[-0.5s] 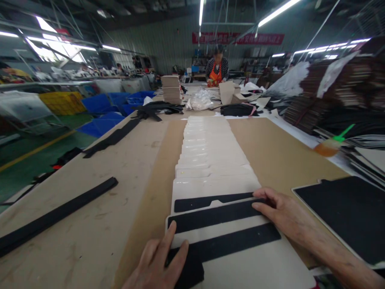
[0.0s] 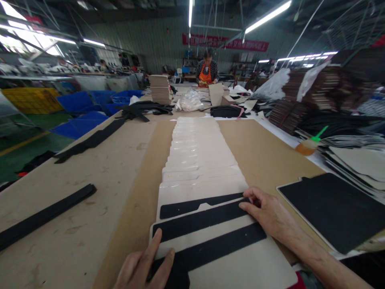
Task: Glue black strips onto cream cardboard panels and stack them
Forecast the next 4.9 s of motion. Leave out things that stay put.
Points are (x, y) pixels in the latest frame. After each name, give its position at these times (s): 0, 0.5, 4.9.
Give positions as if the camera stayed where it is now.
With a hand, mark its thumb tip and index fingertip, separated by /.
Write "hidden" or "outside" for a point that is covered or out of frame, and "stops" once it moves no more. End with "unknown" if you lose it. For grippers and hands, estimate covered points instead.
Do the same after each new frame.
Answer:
black strip: (203, 219) (202, 217) (302, 188)
right hand: (243, 202)/(244, 201) (247, 209)/(238, 209) unknown

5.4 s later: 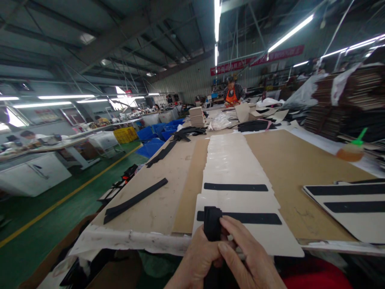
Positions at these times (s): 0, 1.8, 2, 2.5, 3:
bundle of black strips: (212, 227) (175, 244) (184, 239) stops
black strip: hidden (261, 194) (241, 193) (234, 199) (234, 199)
left hand: (237, 245)/(227, 238) (196, 232)/(208, 229) (204, 224)/(211, 213) (206, 233)/(212, 214) (208, 232)/(211, 215)
right hand: (225, 245)/(221, 217) (254, 188)/(255, 190) (228, 190)/(230, 193) (216, 198)/(216, 201) (216, 197)/(216, 201)

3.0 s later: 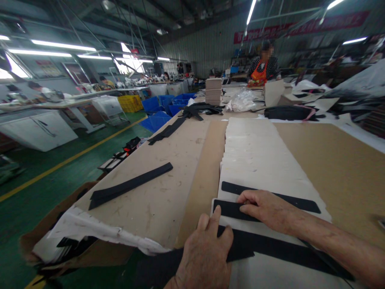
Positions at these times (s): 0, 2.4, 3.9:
bundle of black strips: (192, 258) (220, 236) (186, 259)
black strip: (271, 218) (259, 213) (278, 225)
left hand: (225, 257)/(229, 228) (211, 236)/(226, 217) (227, 243)/(228, 215)
right hand: (242, 208)/(240, 212) (325, 226)/(307, 223) (239, 216)/(218, 210)

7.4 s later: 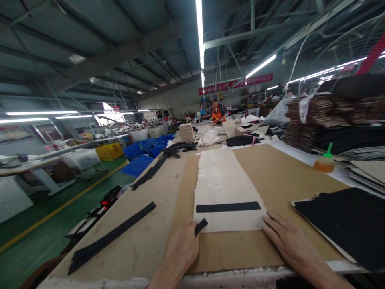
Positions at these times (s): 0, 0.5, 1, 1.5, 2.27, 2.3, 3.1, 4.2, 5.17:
bundle of black strips: (200, 227) (195, 288) (201, 275) (208, 270) (211, 265) (211, 264) (182, 272) (187, 257) outside
black strip: hidden hidden hidden hidden hidden hidden (236, 270) (246, 265) (229, 253)
cream cardboard panel: (229, 211) (235, 240) (240, 249) stops
left hand: (196, 231)/(201, 224) outside/(198, 265) outside/(220, 284) outside/(227, 287) (228, 268)/outside (227, 267)/outside (202, 288)/outside (204, 252)/(210, 258) unknown
right hand: (268, 230)/(261, 222) (294, 267)/(282, 251) (243, 277)/(235, 281) (227, 286)/(218, 252) (232, 276)/(224, 265) (232, 272)/(227, 270) (277, 242)/(277, 223) (230, 253)/(238, 273) (239, 225)/(236, 215)

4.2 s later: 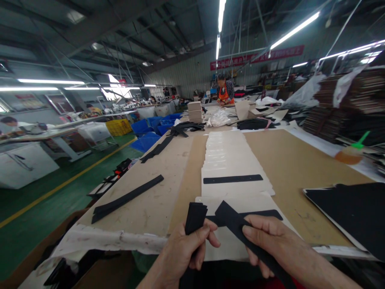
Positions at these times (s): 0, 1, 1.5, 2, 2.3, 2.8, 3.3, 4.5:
bundle of black strips: (194, 225) (206, 257) (214, 279) (177, 229) (182, 226) (182, 240) (180, 245) (187, 244)
black strip: (253, 239) (237, 227) (239, 233) (241, 238) (236, 234) (253, 226) (254, 198) (231, 200)
right hand: (238, 227)/(242, 244) (250, 204)/(246, 195) unknown

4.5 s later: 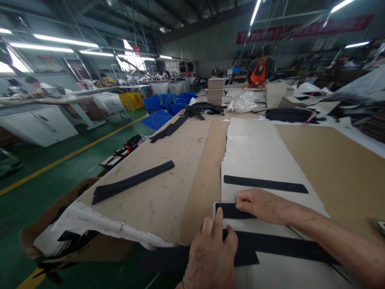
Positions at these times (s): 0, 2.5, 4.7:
bundle of black strips: (199, 257) (230, 234) (228, 208)
black strip: (265, 214) (250, 211) outside
left hand: (228, 249)/(230, 227) (213, 234)/(229, 210) (220, 214)/(225, 197)
right hand: (239, 207)/(246, 213) (303, 235)/(267, 208) (348, 217)/(334, 199)

